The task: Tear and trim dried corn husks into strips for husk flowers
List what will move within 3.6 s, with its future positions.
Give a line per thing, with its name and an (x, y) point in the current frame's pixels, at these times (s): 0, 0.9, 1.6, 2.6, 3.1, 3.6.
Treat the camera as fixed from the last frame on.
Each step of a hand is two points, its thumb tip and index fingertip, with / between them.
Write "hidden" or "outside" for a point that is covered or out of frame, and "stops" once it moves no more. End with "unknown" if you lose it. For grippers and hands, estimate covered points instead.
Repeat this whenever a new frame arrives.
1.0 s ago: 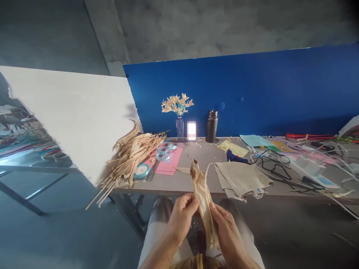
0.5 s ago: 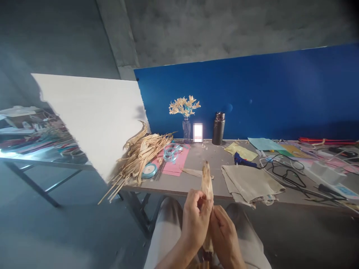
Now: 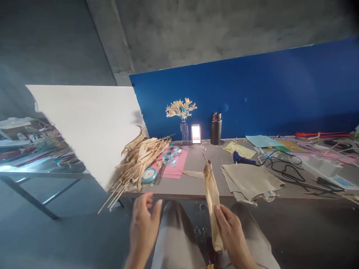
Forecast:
broad dried corn husk: (213, 203) (205, 215) (189, 199) (184, 182) (182, 174) (187, 169)
left hand: (165, 200)/(160, 195) (195, 193)/(198, 201) (183, 196)/(183, 201) unknown
right hand: (213, 206)/(215, 222) (211, 214)/(218, 232) (189, 209)/(190, 216) (190, 157)/(192, 158) (193, 181)/(190, 184) (203, 172)/(198, 177)

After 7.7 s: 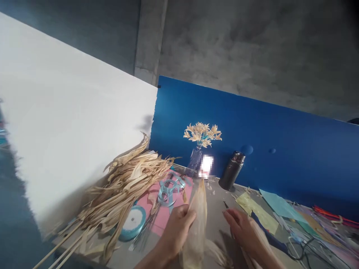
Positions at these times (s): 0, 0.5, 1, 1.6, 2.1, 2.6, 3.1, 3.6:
broad dried corn husk: hidden (216, 217) (210, 217) (212, 222) (208, 230) (212, 230) (209, 231) (207, 213)
red-handled scissors: (234, 220) (241, 226) stops
right hand: (227, 217)/(227, 220) (217, 192)/(218, 202) (212, 195)/(215, 206) (215, 196)/(211, 202) (210, 196)/(206, 201) (214, 192)/(209, 197) (207, 198)/(209, 207) (207, 202)/(212, 212)

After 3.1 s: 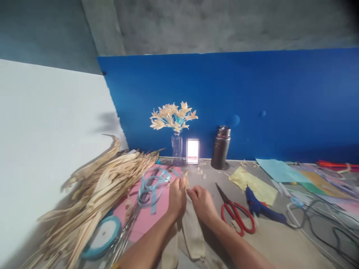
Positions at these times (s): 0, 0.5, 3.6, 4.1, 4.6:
broad dried corn husk: (192, 226) (189, 207) hidden (172, 169) (193, 179)
right hand: (189, 189)/(193, 199) (187, 195)/(196, 204) (208, 171)/(211, 177) (202, 198)/(211, 226) (197, 182)/(197, 185)

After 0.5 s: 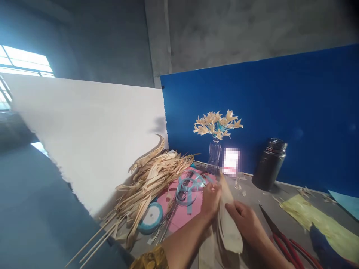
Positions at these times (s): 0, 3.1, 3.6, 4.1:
broad dried corn husk: (228, 218) hidden (210, 173) (235, 189)
right hand: (227, 204)/(236, 217) (257, 185)/(259, 193) (254, 212)/(262, 248) (240, 194)/(240, 198)

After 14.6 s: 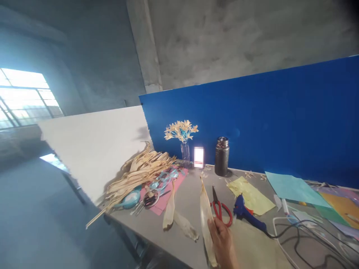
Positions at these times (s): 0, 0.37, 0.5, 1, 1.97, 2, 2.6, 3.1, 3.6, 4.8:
broad dried corn husk: hidden (207, 224) (206, 224) (208, 225) (193, 191) (193, 193) (189, 187) (190, 189) (192, 189) (190, 195)

